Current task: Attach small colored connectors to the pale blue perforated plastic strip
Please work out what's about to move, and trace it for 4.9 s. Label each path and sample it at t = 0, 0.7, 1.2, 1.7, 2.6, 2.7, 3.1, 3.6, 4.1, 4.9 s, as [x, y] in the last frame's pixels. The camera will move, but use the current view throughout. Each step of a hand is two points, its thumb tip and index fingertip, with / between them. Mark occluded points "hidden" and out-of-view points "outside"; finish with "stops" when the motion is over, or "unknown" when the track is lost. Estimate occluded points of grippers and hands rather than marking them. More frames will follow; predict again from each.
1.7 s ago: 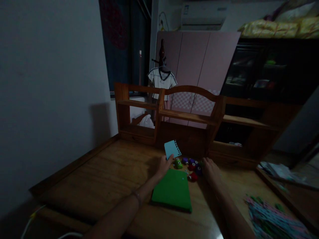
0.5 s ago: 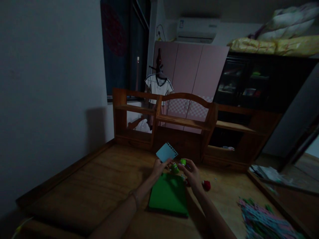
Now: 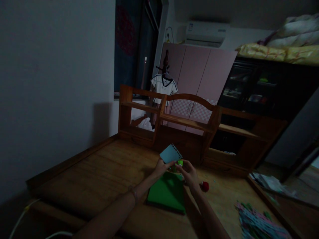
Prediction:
pale blue perforated sheet: [170, 155] [175, 159] [175, 158] [175, 157] [176, 159] stops
left hand: [175, 162]/[173, 159] [175, 166]/[174, 169] [177, 166]/[176, 169] [176, 164]/[174, 169] stops

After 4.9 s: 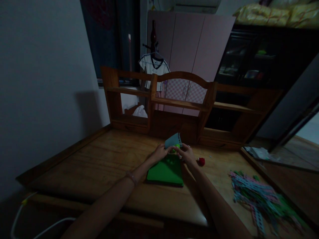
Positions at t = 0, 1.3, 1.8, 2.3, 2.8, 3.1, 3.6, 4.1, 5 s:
pale blue perforated sheet: [172, 141] [168, 137] [168, 137] [168, 138] [169, 138] [169, 138] [169, 138] [163, 136] [170, 138]
small lime green toy connector: [178, 145] [184, 141] [196, 147] hidden hidden hidden hidden hidden [197, 152]
small purple toy connector: hidden hidden [190, 152] [190, 152] hidden hidden hidden [190, 139] [179, 145]
left hand: [173, 147]/[171, 152] [169, 142]/[168, 147] [168, 142]/[168, 148] [169, 143]/[168, 149] [169, 143]/[168, 149] [170, 143]/[169, 150] [169, 143]/[168, 149] [169, 141]/[169, 141] [172, 144]/[171, 144]
right hand: [177, 147]/[176, 147] [184, 142]/[186, 138] [193, 145]/[195, 147] [194, 145]/[195, 145] [188, 150]/[189, 146] [188, 151]/[189, 146] [188, 149]/[189, 148] [190, 141]/[190, 136] [180, 149]/[179, 143]

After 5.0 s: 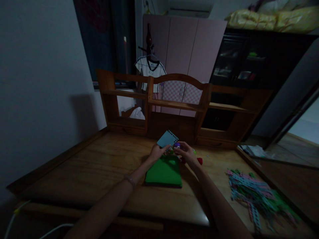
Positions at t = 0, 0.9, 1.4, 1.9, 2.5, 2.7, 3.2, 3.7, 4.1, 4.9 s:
left hand: [170, 145]/[169, 145] [170, 149]/[169, 153] [170, 149]/[170, 153] [170, 149]/[169, 155] [171, 150]/[169, 155] [171, 150]/[169, 155] [173, 151]/[172, 153] [171, 148]/[169, 152] stops
right hand: [177, 149]/[177, 144] [176, 151]/[176, 148] stops

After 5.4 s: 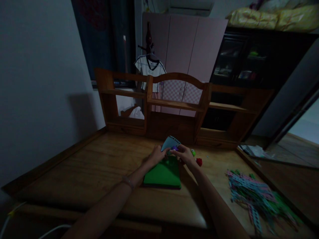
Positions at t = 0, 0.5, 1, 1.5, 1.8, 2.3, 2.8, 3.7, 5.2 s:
small purple toy connector: [174, 149] [175, 149] [175, 149] [175, 148] [175, 148] [175, 148] [175, 149] [176, 150] [188, 142]
right hand: [173, 152]/[174, 150] [174, 151]/[174, 149] [174, 151]/[175, 150] [174, 151]/[175, 150] [174, 151]/[174, 149] [174, 151]/[174, 149] [174, 152]/[174, 150] [174, 151]/[175, 150] [194, 139]/[186, 142]

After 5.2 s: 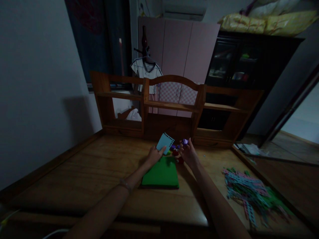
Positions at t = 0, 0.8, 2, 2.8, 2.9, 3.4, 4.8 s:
small purple toy connector: [185, 142] [188, 144] [181, 144] [181, 143] [176, 146] [182, 145] [181, 145]
right hand: [190, 139]/[183, 142] [191, 139]/[185, 145] [186, 141]/[178, 144] [178, 145]/[179, 144] [174, 148]/[175, 148] [179, 145]/[181, 147] [179, 148]/[180, 146]

